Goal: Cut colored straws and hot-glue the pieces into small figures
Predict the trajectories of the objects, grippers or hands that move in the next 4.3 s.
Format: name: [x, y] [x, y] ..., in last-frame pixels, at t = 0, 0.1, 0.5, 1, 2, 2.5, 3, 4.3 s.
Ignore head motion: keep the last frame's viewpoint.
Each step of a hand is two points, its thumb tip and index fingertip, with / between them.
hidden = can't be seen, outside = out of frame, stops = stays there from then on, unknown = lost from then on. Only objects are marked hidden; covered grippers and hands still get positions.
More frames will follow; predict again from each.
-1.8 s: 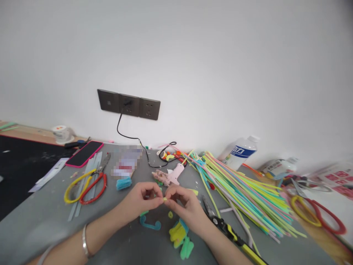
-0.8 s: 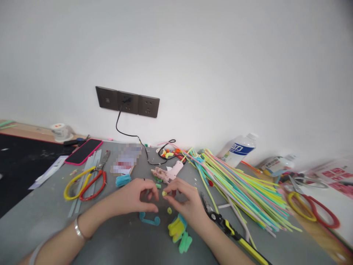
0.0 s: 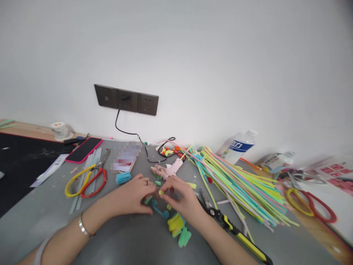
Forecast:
small yellow pipe-cleaner coil: [161, 193] [159, 197] [155, 201] [153, 202] hidden hidden [152, 205] [143, 207]
curled blue pipe-cleaner piece: [159, 211] [159, 212] [159, 212] [159, 212] [161, 212] [162, 211] [158, 210] [154, 217]
left hand: [154, 214]/[154, 202] [151, 207]/[149, 200] [148, 199]/[148, 200] [149, 200]/[147, 199] [157, 212]/[158, 211] [158, 211]/[159, 210] [150, 206]/[152, 205] [145, 189]/[145, 190]
right hand: [161, 194]/[162, 195] [159, 198]/[159, 198] [158, 203]/[155, 202] [156, 204]/[153, 202] [173, 208]/[171, 208] [171, 206]/[166, 208] [169, 209]/[164, 208] [190, 238]/[179, 224]

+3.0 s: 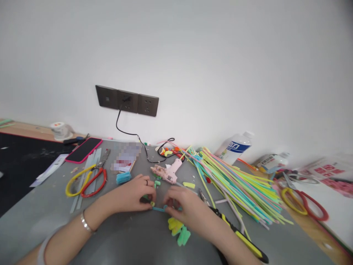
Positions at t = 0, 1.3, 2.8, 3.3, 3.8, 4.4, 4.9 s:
small yellow pipe-cleaner coil: [152, 204] [144, 205] stops
yellow and blue pipe-cleaner figure: [176, 225] [179, 224] [172, 188] [169, 204] [168, 208] [169, 213] [165, 199]
bunch of green pipe-cleaner pieces: [184, 236] [180, 233] [153, 209] [142, 239] [144, 246] [136, 213] [131, 192]
left hand: [150, 206]/[152, 205] [145, 188]/[145, 189] [153, 214]/[152, 209] [138, 241]/[148, 242] [141, 232]/[143, 242] [135, 240]/[144, 243] [125, 190]/[128, 194]
right hand: [169, 208]/[165, 207] [190, 236]/[178, 223] [161, 194]/[161, 190] [159, 212]/[160, 211] [159, 218]/[160, 218] [160, 221]/[160, 221] [160, 207]/[163, 202]

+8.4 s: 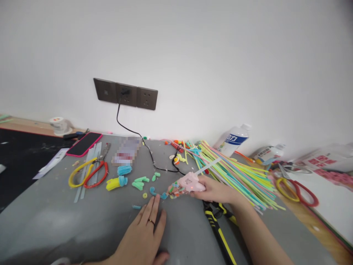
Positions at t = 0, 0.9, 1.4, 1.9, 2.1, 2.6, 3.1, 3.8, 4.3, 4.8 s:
left hand: [158, 252]/[165, 214] [165, 253]/[167, 212] [164, 251]/[167, 212] [167, 252]/[168, 208] [167, 251]/[168, 207] [168, 251]/[168, 207] [167, 245]/[167, 204] stops
right hand: [191, 195]/[186, 192] [191, 195]/[182, 192] [192, 195]/[186, 195] [192, 195]/[193, 195] [190, 194]/[190, 195] [192, 192]/[190, 192] [193, 193]/[188, 192] [191, 195]/[188, 195] [192, 193]/[188, 192] [191, 190]/[185, 186]

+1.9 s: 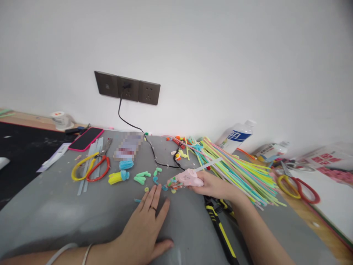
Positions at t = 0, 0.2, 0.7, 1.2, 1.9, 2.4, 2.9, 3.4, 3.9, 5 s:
pink hot glue gun: [188, 179] [188, 178] [189, 177] [190, 178] [190, 179] [191, 177] [191, 174] [182, 164] [176, 169] [175, 169]
left hand: [167, 243]/[170, 202] [168, 242]/[169, 201] [169, 242]/[169, 201] [168, 237]/[168, 198] [171, 237]/[169, 197] [171, 237]/[168, 198] [170, 236]/[169, 198] stops
right hand: [193, 189]/[195, 190] [192, 189]/[191, 190] [194, 187]/[191, 187] [194, 187]/[190, 187] [192, 190]/[189, 189] [193, 188]/[190, 187] [192, 185]/[186, 181] [182, 173]/[178, 172] [178, 180]/[174, 179] [178, 180]/[176, 179]

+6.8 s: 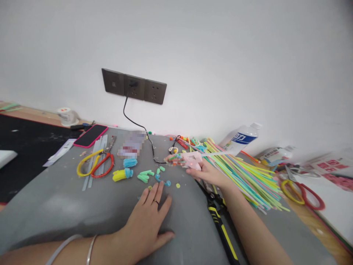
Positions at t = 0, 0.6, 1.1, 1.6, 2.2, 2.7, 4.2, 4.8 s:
small yellow pipe-cleaner coil: [178, 185] [178, 185] [178, 185] [178, 185] [178, 185] [176, 183] [168, 182] [167, 180]
pink hot glue gun: [189, 160] [169, 144] [162, 148] stops
right hand: [185, 170]/[186, 170] [174, 151]/[170, 141] [167, 155]/[166, 141] [177, 159]/[174, 156] [180, 185]/[179, 185] [176, 183]/[179, 183] [171, 178]/[169, 181] [169, 175]/[167, 178]

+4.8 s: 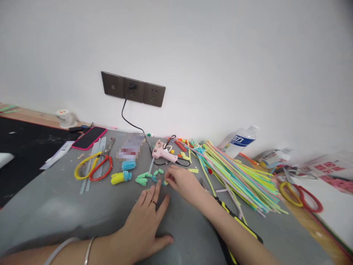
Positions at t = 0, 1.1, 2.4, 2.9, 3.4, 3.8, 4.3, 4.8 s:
curled blue pipe-cleaner piece: [160, 181] [160, 181] [160, 181] [160, 181] [160, 183] [160, 183] [163, 186] [161, 191]
left hand: [168, 239]/[168, 197] [168, 240]/[168, 198] [167, 239]/[168, 198] [145, 186]/[146, 183] [147, 188]/[148, 190] [148, 190]/[149, 191] [149, 191]/[149, 191] [148, 190]/[149, 194]
right hand: [168, 178]/[166, 181] [166, 182]/[164, 183] [168, 182]/[163, 176] [167, 186]/[159, 174] [169, 188]/[160, 175] [162, 186]/[162, 185] [166, 187]/[164, 185] [165, 191]/[165, 192]

